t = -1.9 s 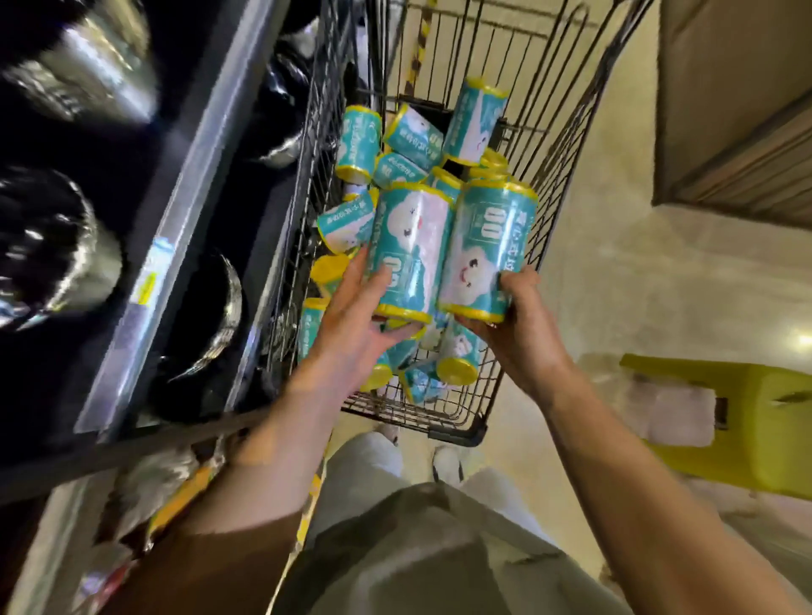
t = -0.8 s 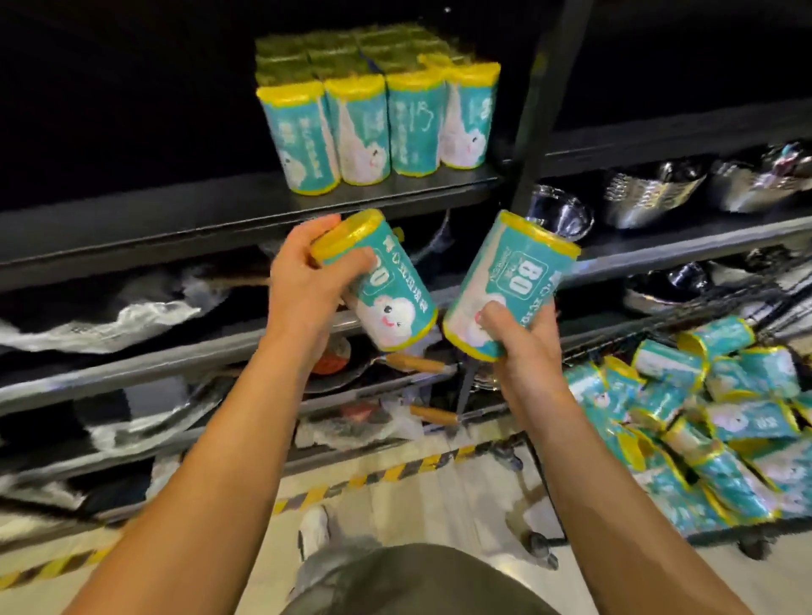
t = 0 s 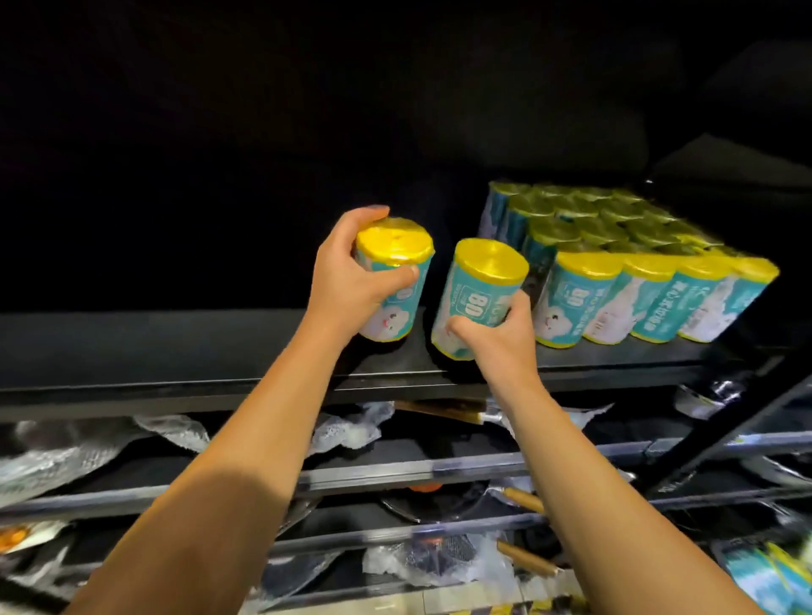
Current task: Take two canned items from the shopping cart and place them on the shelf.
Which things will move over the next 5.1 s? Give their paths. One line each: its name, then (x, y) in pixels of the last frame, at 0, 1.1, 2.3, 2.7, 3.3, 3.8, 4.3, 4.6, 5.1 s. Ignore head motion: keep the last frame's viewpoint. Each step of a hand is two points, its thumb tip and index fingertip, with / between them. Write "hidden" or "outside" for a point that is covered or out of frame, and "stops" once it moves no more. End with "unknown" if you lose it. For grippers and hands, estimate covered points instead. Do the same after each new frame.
teal and yellow garbage bag roll: (392, 279) (379, 278) (405, 222) (413, 220) (419, 217) stops
teal and yellow garbage bag roll: (478, 299) (452, 256) (453, 218) (462, 213) stops
left hand: (413, 272)/(388, 212) (381, 290)/(358, 258) (412, 224)/(390, 204) (421, 223)/(401, 202) (419, 240)/(388, 218) (497, 364)/(482, 322) outside/(799, 550) outside outside
right hand: (449, 325)/(484, 290) (442, 273)/(475, 241) (451, 228)/(477, 212) (450, 234)/(476, 224) (447, 242)/(470, 229) (524, 373)/(546, 335) outside outside outside

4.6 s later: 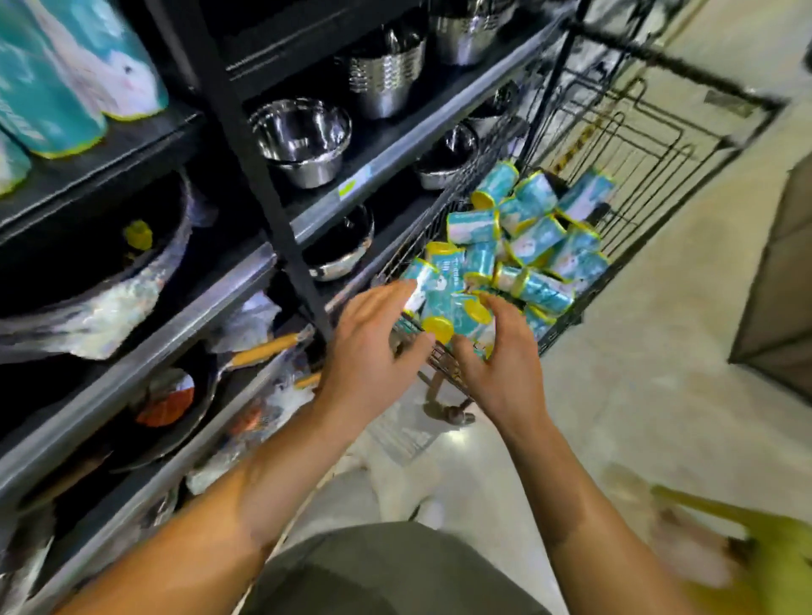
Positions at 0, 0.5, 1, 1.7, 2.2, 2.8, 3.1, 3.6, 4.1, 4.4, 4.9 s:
teal and yellow garbage bag roll: (420, 281) (420, 281) (419, 280) (436, 281) (464, 210) (335, 265) (115, 325) outside outside outside outside
teal and yellow garbage bag roll: (438, 314) (438, 314) (439, 309) (469, 299) (519, 232) (426, 246) (229, 274) outside outside outside outside
left hand: (428, 329)/(411, 287) (443, 281)/(427, 257) (431, 293)/(404, 282) (441, 278)/(435, 274) (474, 204)/(466, 199) (328, 253)/(326, 246) (105, 317)/(98, 301) outside outside outside outside
right hand: (458, 334)/(482, 302) (492, 307)/(515, 295) (441, 309)/(447, 327) (468, 304)/(477, 305) (529, 239)/(518, 233) (451, 238)/(413, 240) (219, 323)/(233, 261) outside outside outside outside

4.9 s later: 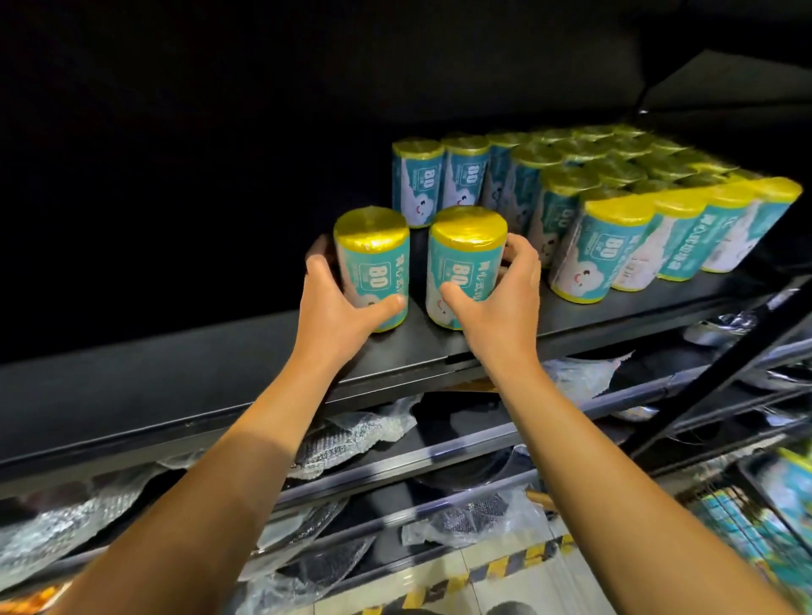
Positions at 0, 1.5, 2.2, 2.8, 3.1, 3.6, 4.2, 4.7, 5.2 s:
teal and yellow garbage bag roll: (373, 268) (432, 203) stops
teal and yellow garbage bag roll: (464, 268) (487, 193) stops
teal and yellow garbage bag roll: (784, 483) (784, 483) (784, 483) (784, 483) (784, 483) (784, 483) (780, 485) (783, 488) outside
left hand: (399, 300)/(339, 271) (442, 224)/(405, 199) (445, 272)/(412, 239) (721, 480)/(681, 420) outside outside outside/(773, 481) outside/(781, 487) outside
right hand: (442, 287)/(497, 241) (471, 204)/(503, 193) (504, 253)/(508, 239) (759, 494)/(779, 452) outside outside outside (809, 554)/outside outside

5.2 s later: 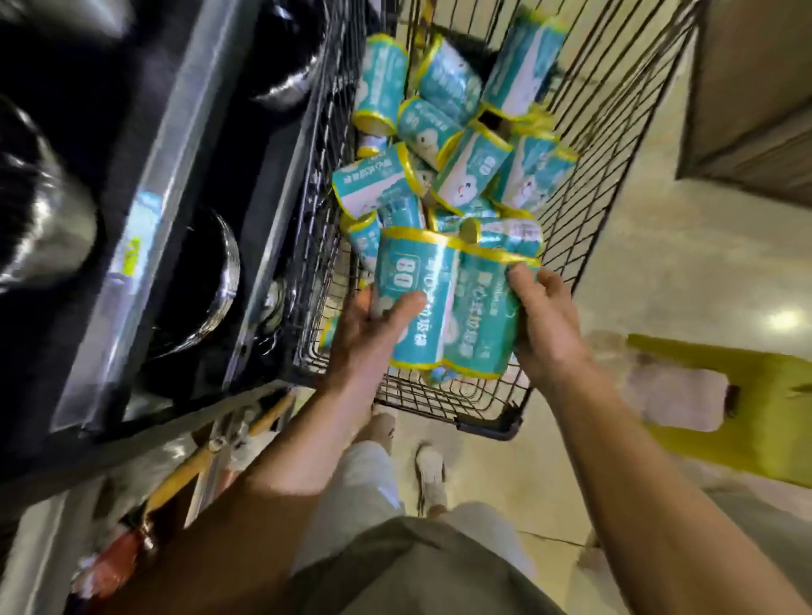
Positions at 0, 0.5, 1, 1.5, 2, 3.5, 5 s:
teal and yellow garbage bag roll: (415, 298) (440, 565) hidden hidden hidden hidden hidden
teal and yellow garbage bag roll: (486, 312) (562, 474) outside hidden hidden hidden hidden
left hand: (426, 297)/(418, 290) (464, 547)/(417, 455) unknown
right hand: (499, 268)/(507, 271) (657, 380)/(546, 393) outside unknown

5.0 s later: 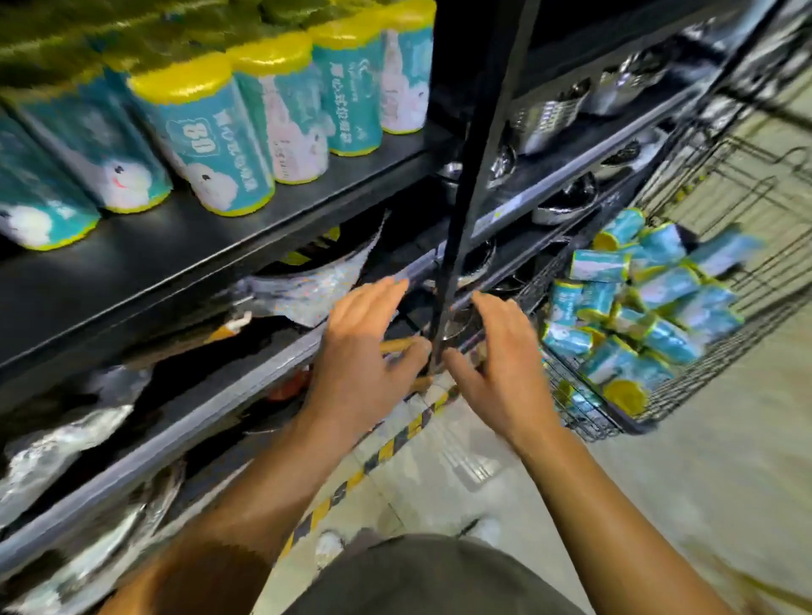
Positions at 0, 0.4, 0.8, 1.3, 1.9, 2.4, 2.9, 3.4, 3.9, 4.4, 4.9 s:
teal and yellow garbage bag roll: (599, 266) (599, 266) (599, 266) (599, 266) (613, 269) (688, 250) (714, 240) (599, 237) (324, 269) outside outside
teal and yellow garbage bag roll: (669, 339) (669, 339) (669, 339) (669, 339) (664, 340) (725, 284) (773, 268) (694, 236) (464, 213) (83, 235) (59, 204)
left hand: (425, 336)/(403, 280) (612, 347)/(588, 309) (639, 313)/(634, 280) (626, 272)/(630, 251) (615, 286)/(613, 259) (713, 241)/(690, 250) (739, 248)/(715, 234) (644, 252)/(577, 218) (380, 286)/(311, 236) (4, 371)/outside outside
right hand: (445, 346)/(469, 298) (626, 376)/(656, 353) (667, 353)/(698, 349) (664, 324)/(676, 339) (660, 313)/(659, 354) (733, 273)/(702, 299) (789, 263)/(758, 268) (679, 279)/(705, 229) (493, 220)/(500, 128) (53, 221)/(65, 86) (26, 205)/(91, 86)

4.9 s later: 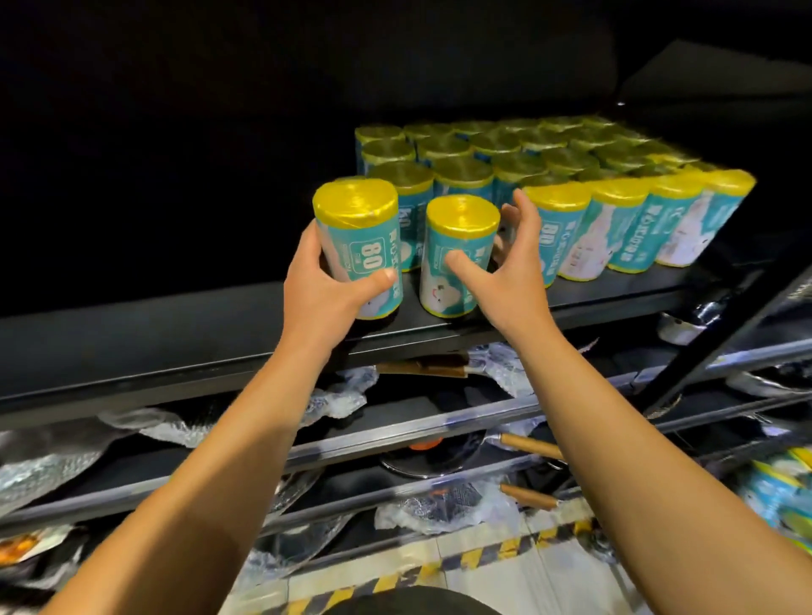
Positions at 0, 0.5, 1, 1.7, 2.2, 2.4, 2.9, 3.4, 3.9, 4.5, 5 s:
teal and yellow garbage bag roll: (360, 247) (377, 260) (382, 261) (424, 247) (428, 251) (428, 251) hidden hidden hidden hidden hidden
teal and yellow garbage bag roll: (458, 255) (465, 252) (483, 240) (488, 240) (491, 244) (491, 244) hidden hidden hidden hidden hidden
teal and yellow garbage bag roll: (707, 533) (707, 533) (707, 533) (707, 533) (707, 533) (707, 533) (707, 533) (707, 533) (718, 545) (741, 557) outside
left hand: (393, 273)/(350, 227) (392, 294)/(347, 243) (392, 295)/(362, 248) (414, 276)/(391, 238) (551, 392)/(533, 343) (686, 465)/(653, 408) outside outside (751, 561)/(754, 548) (773, 577)/(757, 551) outside
right hand: (448, 251)/(514, 193) (448, 276)/(495, 246) (471, 261)/(517, 229) (480, 266)/(525, 231) (577, 388)/(603, 339) (711, 474)/(738, 429) outside outside outside outside outside

